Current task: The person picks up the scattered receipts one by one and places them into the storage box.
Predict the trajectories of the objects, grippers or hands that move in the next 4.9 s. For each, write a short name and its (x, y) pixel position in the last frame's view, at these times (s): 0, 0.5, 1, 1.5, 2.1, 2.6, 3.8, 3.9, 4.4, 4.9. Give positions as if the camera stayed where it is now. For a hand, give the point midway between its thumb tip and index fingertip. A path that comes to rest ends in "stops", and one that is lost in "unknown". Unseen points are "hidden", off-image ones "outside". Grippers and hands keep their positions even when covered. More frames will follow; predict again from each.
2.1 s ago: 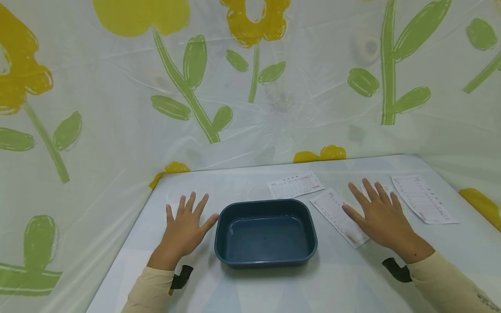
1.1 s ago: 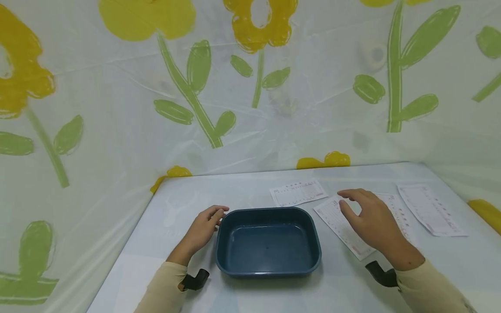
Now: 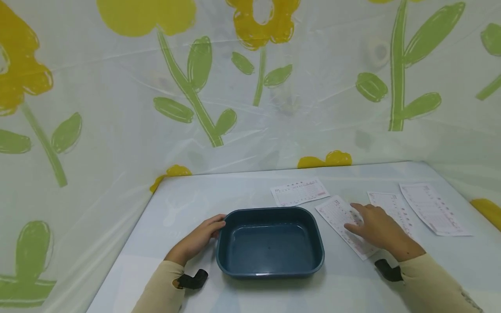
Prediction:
white paper receipt: (344, 225) (344, 225) (344, 225) (344, 225) (345, 225) (345, 225) (341, 216) (341, 216) (342, 216) (342, 205)
right hand: (348, 218) (346, 224) (345, 223) (348, 222) (348, 222) (345, 222) (354, 212) (354, 214) (356, 210) (360, 197)

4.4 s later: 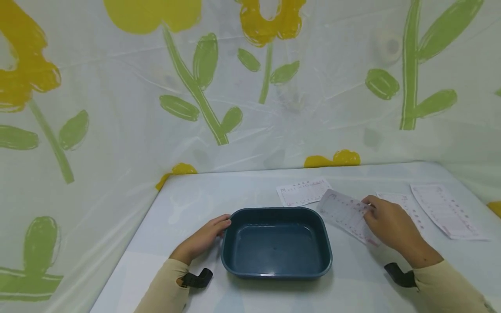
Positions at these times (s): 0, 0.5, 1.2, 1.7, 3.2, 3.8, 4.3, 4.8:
white paper receipt: (349, 217) (350, 205) (324, 221) (305, 224) (286, 243) (285, 248) stops
right hand: (365, 211) (369, 198) (341, 207) (319, 212) (285, 229) (285, 235) (284, 239) (283, 241)

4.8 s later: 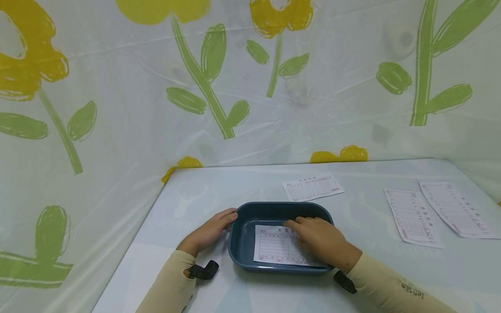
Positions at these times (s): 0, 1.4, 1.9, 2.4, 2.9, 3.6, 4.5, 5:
right hand: (290, 236) (289, 237) (289, 237) (288, 232) (306, 203) (320, 185) stops

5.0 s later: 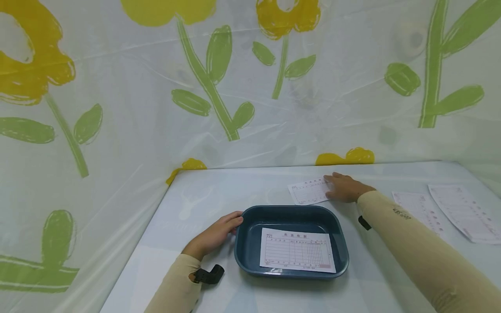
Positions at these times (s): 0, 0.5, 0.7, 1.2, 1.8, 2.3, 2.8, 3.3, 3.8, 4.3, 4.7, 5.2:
white paper receipt: (315, 190) (315, 190) (315, 190) (315, 190) (318, 187) (324, 183) (329, 187) (332, 186) (338, 181) (334, 183) (322, 189) (307, 207)
right hand: (326, 186) (325, 186) (325, 186) (326, 186) (332, 190) (338, 189) (345, 186) (349, 185) (358, 181) (355, 183) (343, 189) (328, 203)

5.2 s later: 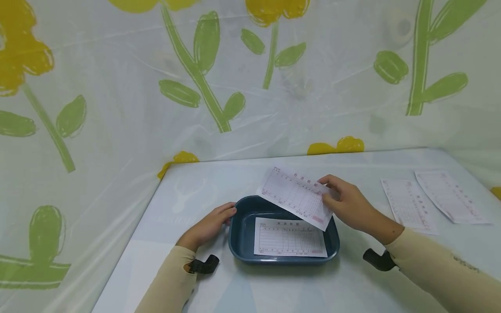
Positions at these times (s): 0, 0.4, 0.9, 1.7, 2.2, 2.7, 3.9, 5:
white paper receipt: (297, 197) (282, 212) (277, 223) (279, 232) stops
right hand: (318, 192) (301, 204) (293, 214) (293, 221) (291, 224) (292, 225) (290, 224) (316, 204)

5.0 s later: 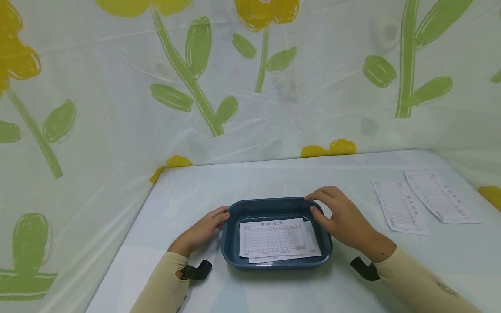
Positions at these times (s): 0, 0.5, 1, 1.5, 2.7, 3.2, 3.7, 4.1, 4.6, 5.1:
white paper receipt: (399, 207) (399, 207) (399, 207) (399, 207) (398, 205) (393, 206) (393, 206) (393, 205) (392, 204) (383, 202)
right hand: (308, 206) (335, 195) (362, 187) (378, 187) (392, 197) (392, 199) (396, 203) (396, 201) (398, 194) (390, 193)

